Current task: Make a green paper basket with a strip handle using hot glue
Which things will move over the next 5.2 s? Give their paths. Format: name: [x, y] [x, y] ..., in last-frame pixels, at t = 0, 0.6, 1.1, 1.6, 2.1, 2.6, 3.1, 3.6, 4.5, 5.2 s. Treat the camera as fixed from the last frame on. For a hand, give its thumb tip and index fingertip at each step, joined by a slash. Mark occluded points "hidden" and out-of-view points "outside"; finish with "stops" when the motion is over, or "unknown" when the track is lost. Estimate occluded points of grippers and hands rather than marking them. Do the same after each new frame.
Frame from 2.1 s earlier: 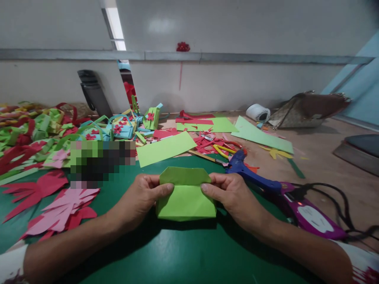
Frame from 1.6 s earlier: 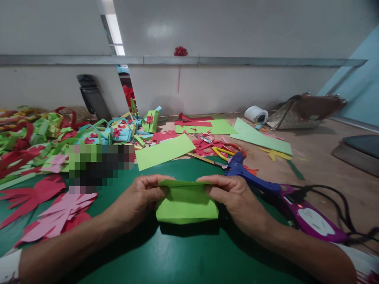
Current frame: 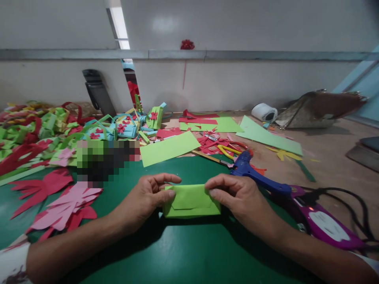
folded green paper basket: [191, 201] [191, 199] [190, 205] [186, 220] [184, 221] [184, 223] [186, 221] stops
left hand: [182, 192]/[180, 182] [180, 186]/[181, 183] [181, 192]/[179, 196] [172, 205]/[177, 204] [172, 211]/[176, 217] [165, 223]/[179, 217] [159, 217]/[166, 217] [161, 211]/[165, 217] [168, 213]/[186, 206] [153, 217]/[163, 215]
right hand: [209, 191]/[204, 193] [210, 191]/[206, 193] [207, 191]/[203, 190] [201, 201]/[196, 208] [204, 221]/[187, 214] [201, 220]/[182, 208] [208, 216]/[195, 206] [214, 211]/[207, 206] [198, 210]/[189, 205] [221, 210]/[207, 203]

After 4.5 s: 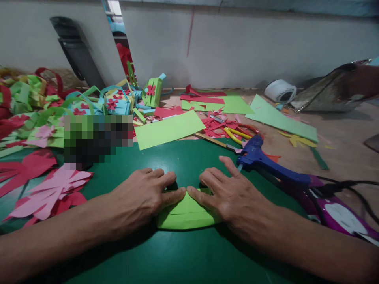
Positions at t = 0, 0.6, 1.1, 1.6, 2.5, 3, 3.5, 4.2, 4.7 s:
folded green paper basket: [187, 211] [188, 209] [189, 208] [189, 211] [207, 201] [201, 200] [199, 199] [202, 207] [195, 196]
left hand: [168, 201]/[188, 194] [151, 206]/[163, 203] [147, 205]/[155, 208] unknown
right hand: [202, 199]/[191, 193] [227, 200]/[211, 191] [225, 197]/[215, 192] [224, 195]/[219, 199] [227, 173]/[224, 176] [226, 174]/[213, 155] [242, 176]/[218, 180] [223, 182]/[236, 200] [246, 177]/[229, 201]

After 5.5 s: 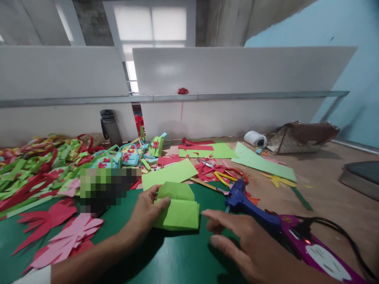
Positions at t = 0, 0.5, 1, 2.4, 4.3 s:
folded green paper basket: [177, 207] [175, 201] [171, 195] [165, 208] [165, 208]
long green paper strip: [169, 174] [170, 172] [189, 153] [195, 221] [175, 268]
left hand: [174, 199]/[171, 189] [168, 193]/[167, 183] [161, 183]/[157, 171] outside/[182, 232] unknown
right hand: [211, 235]/[199, 220] [189, 162]/[191, 159] [201, 147]/[200, 142] [220, 235]/[218, 228] outside

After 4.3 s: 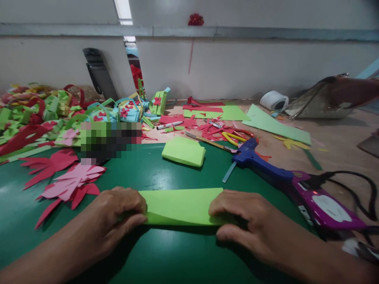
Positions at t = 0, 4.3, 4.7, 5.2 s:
long green paper strip: [181, 207] [178, 206] [181, 206] [188, 210]
right hand: [215, 221]/[218, 225] [226, 204]/[217, 203] [213, 221]/[183, 212] [233, 238]/[201, 221]

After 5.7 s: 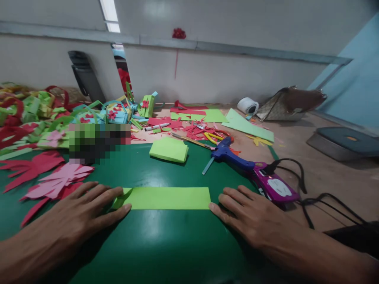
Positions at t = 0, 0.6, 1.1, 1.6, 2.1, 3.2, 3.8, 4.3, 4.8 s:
long green paper strip: [166, 198] [169, 197] [169, 195] [176, 195] [174, 196] [162, 194] [182, 193] [174, 194] [178, 192]
left hand: [110, 223]/[132, 212] [165, 241]/[175, 208] [174, 248]/[178, 214] [174, 249]/[181, 216] [179, 260]/[191, 213] [108, 230]/[126, 210] [168, 261]/[187, 199] [132, 244]/[144, 195] [174, 201]/[182, 194]
right hand: [231, 217]/[212, 210] [215, 212]/[210, 213] [201, 205]/[180, 205] [216, 210]/[194, 206] [238, 206]/[215, 202] [213, 203]/[196, 208] [207, 211]/[187, 203] [209, 209]/[200, 192] [227, 166]/[226, 156]

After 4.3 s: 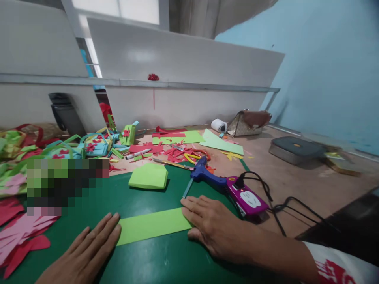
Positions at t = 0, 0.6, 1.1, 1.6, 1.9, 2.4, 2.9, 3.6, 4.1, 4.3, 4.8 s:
long green paper strip: [153, 225] [158, 221] [144, 213] [139, 213] [133, 221] [134, 220] [135, 217] [137, 214] [142, 221] [142, 222] [136, 219]
slim craft knife: [174, 164] [174, 164] [174, 164] [174, 164] [174, 164] [194, 196] [196, 209] [189, 206] [189, 207] [189, 210] [181, 206]
left hand: outside/[119, 233] [154, 234]/[164, 223] [145, 218]/[154, 215] [143, 219]/[152, 217] [132, 227]/[146, 213] [132, 233]/[141, 203] [130, 229]/[143, 211] [133, 213]/[141, 214] [136, 221]/[159, 212] [138, 226]/[159, 216] [130, 226]/[153, 210]
right hand: [188, 234]/[179, 217] [204, 184]/[203, 174] [188, 173]/[186, 164] unknown

